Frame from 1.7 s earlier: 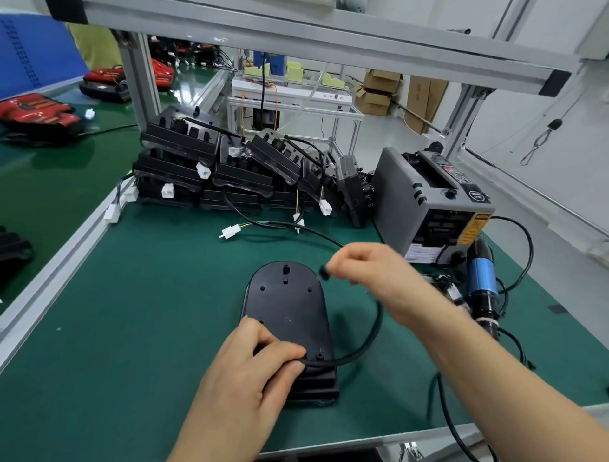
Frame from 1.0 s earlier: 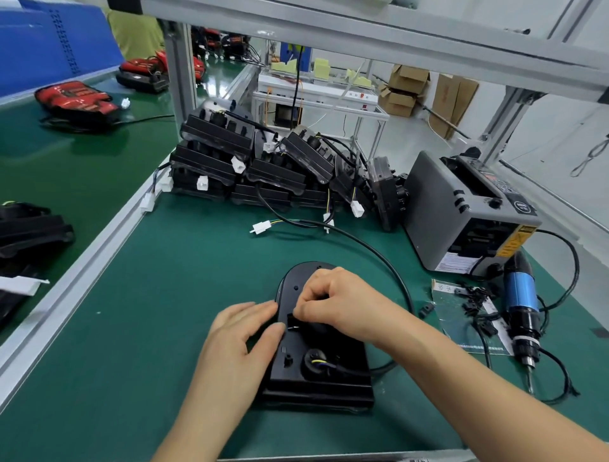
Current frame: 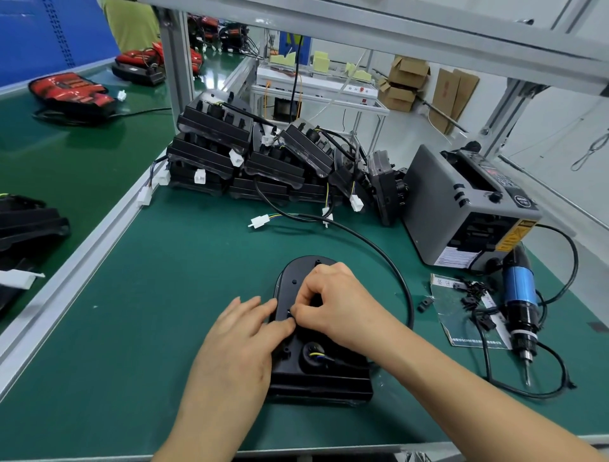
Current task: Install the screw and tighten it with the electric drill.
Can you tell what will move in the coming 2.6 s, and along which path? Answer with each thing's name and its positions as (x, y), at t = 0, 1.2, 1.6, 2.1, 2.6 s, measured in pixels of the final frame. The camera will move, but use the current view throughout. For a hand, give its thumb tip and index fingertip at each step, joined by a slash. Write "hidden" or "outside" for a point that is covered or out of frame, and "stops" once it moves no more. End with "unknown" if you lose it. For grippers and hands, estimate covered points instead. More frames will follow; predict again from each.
left hand: (258, 336)/(287, 327) (250, 337)/(288, 318) (262, 210)/(265, 191) (304, 203)/(303, 202) (242, 244)/(250, 257)
right hand: (288, 305)/(298, 313) (337, 384)/(329, 357) (339, 378)/(328, 341) (340, 373)/(330, 337) (342, 372)/(332, 335)

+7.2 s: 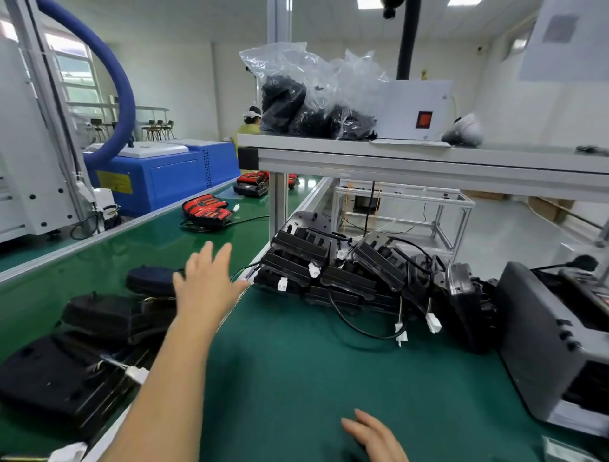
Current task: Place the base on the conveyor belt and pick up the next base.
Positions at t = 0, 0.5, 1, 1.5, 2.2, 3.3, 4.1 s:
black plastic base with cable: (302, 245) (319, 239) (321, 276) (375, 434) outside outside outside
left hand: (245, 278)/(221, 237) (294, 243)/(320, 213) (312, 303)/(318, 239) outside/(388, 441) outside outside outside/(427, 456)

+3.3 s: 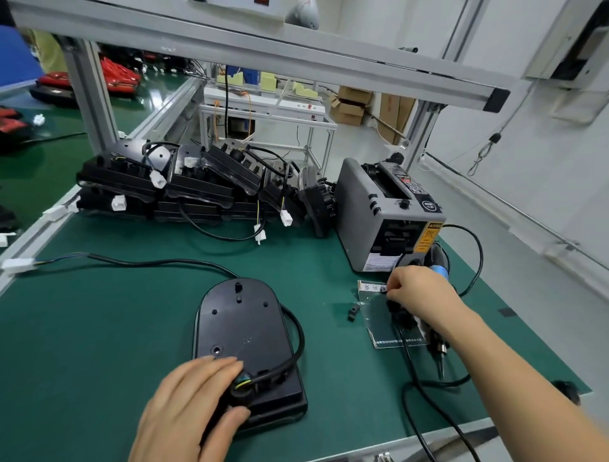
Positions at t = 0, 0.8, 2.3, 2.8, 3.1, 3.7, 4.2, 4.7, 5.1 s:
small black cable clamp: (385, 291) (287, 314) (269, 379) (261, 378) (260, 379) (265, 370) stops
left hand: (246, 390)/(243, 356) (248, 333)/(262, 311) (259, 393)/(255, 375) (253, 388)/(252, 389) (257, 386)/(253, 389) (270, 379)/(267, 373) (269, 388)/(270, 389) (266, 398)/(273, 363) (271, 390)/(273, 364)
right hand: (394, 287)/(389, 288) (291, 325)/(296, 330) (270, 382)/(271, 376) (259, 388)/(271, 395) (261, 378)/(278, 374) (265, 381)/(275, 372) (276, 377)/(274, 367) (406, 278)/(405, 283) (396, 286)/(403, 286)

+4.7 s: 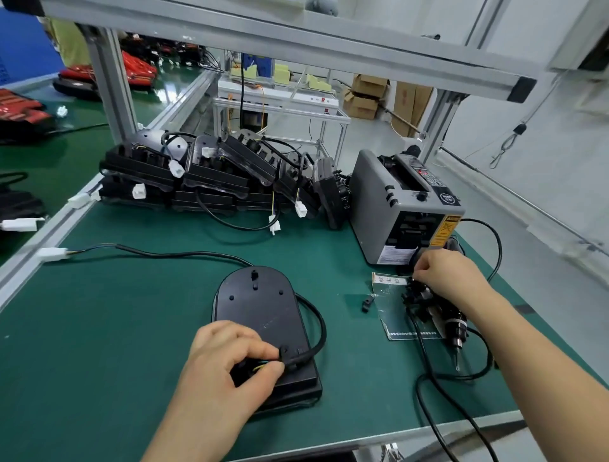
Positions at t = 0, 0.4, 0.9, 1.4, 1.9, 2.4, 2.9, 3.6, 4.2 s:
small black cable clamp: (285, 354) (285, 354) (285, 354) (283, 351) (282, 352) (280, 358) (274, 366) hidden hidden
small screw: hidden hidden (368, 277) (286, 345) (283, 349) (285, 352) (280, 359) hidden hidden
left hand: (284, 380)/(290, 347) (288, 373)/(290, 348) (281, 370)/(288, 356) (281, 368)/(284, 373) (280, 367)/(283, 371) (270, 376)/(268, 357) (266, 376)/(270, 366) (290, 380)/(276, 363) (275, 372)/(277, 368)
right hand: (421, 271)/(420, 277) (411, 279)/(418, 279) (366, 279)/(371, 280) (286, 342)/(291, 340) (286, 351)/(290, 355) (282, 351)/(290, 359) (276, 359)/(287, 359) (272, 356)/(282, 352) (274, 359)/(285, 350)

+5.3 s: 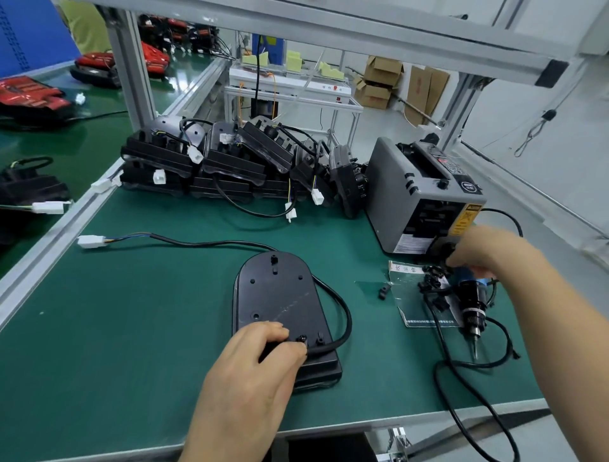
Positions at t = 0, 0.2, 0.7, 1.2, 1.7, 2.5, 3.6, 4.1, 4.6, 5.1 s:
blue and black electric screwdriver: (470, 284) (469, 280) (481, 276) (509, 211) (358, 197) (319, 203) (277, 219) (432, 186) (501, 259) (471, 267)
right hand: (451, 259)/(466, 264) (447, 258)/(473, 258) (455, 266)/(477, 267) (519, 162)/(485, 178) (373, 146)/(358, 156) (333, 148)/(327, 150) (296, 161)/(288, 152) (444, 136)/(425, 148) (494, 223)/(493, 241) (450, 240)/(458, 253)

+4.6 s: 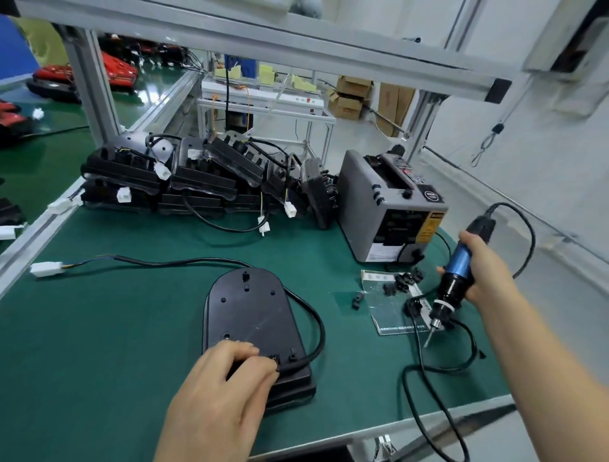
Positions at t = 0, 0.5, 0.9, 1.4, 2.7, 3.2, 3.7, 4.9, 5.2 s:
blue and black electric screwdriver: (461, 265) (435, 274) (435, 277) (437, 279) (442, 280) stops
small piece of black tape: hidden hidden hidden hidden (402, 225) (275, 274) (233, 338) (225, 333) (225, 332)
left hand: (274, 374)/(277, 370) (275, 371)/(278, 368) (275, 372)/(279, 373) (275, 372)/(279, 368) (273, 375)/(277, 372) (217, 323)/(231, 318) (207, 331)/(208, 292) (203, 328)/(205, 289) (181, 359)/(221, 339)
right hand: (456, 230)/(457, 246) (418, 247)/(426, 259) (427, 250)/(437, 264) (430, 254)/(441, 272) (406, 226)/(410, 232) (274, 268)/(281, 275) (233, 332)/(239, 336) (223, 325)/(231, 331) (220, 325)/(228, 330)

